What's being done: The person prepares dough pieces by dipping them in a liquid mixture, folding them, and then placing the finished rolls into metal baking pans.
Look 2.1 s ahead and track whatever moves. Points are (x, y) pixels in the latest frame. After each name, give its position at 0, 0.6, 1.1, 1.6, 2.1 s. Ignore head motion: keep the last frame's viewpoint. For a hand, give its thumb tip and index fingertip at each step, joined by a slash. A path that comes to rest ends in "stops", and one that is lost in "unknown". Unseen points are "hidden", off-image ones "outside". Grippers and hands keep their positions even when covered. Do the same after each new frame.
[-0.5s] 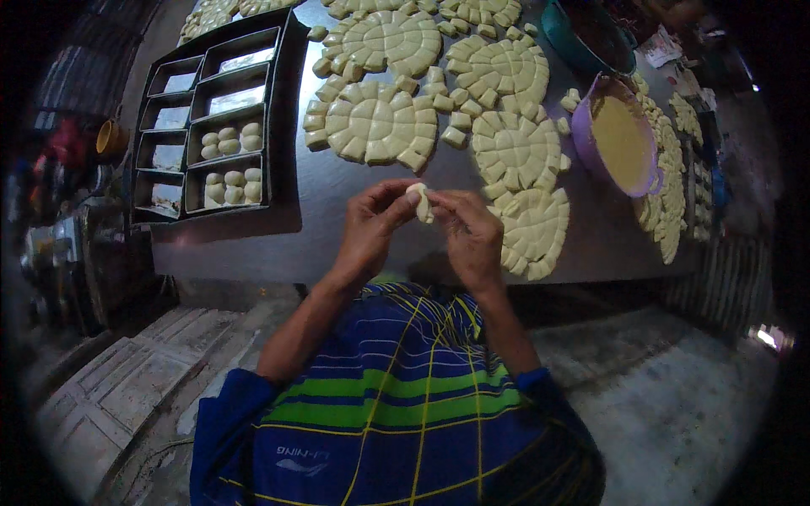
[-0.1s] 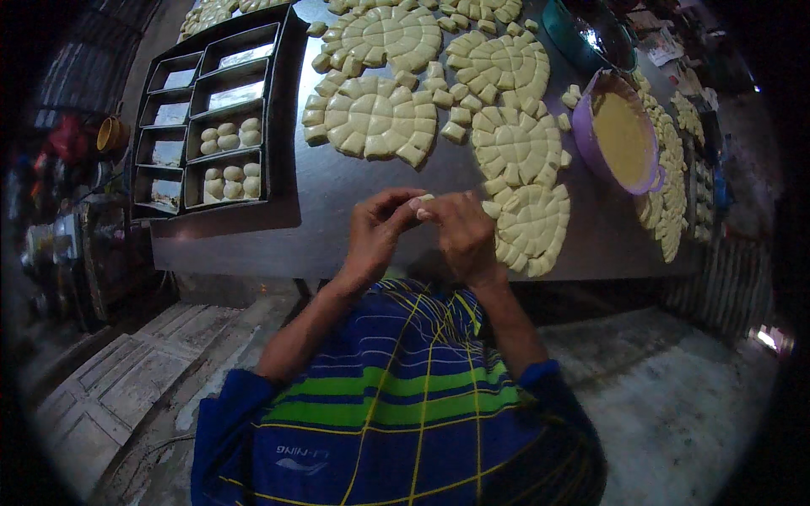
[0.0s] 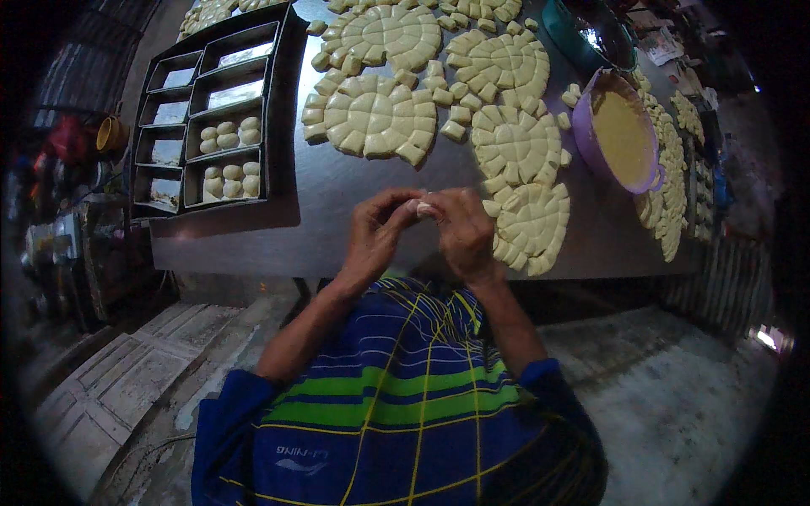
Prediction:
small folded dough roll: (423, 207) (418, 219) (392, 225) (399, 220) (399, 220)
small cut dough piece: (491, 207) (491, 207) (491, 207) (475, 227) hidden
left hand: (418, 205)/(424, 196) (411, 207)/(407, 192) (383, 232)/(368, 168) (326, 214)/(324, 180) (468, 229)/(479, 213)
right hand: (430, 209)/(427, 190) (424, 212)/(427, 213) (406, 236)/(406, 216) (478, 232)/(487, 226) (450, 249)/(452, 221)

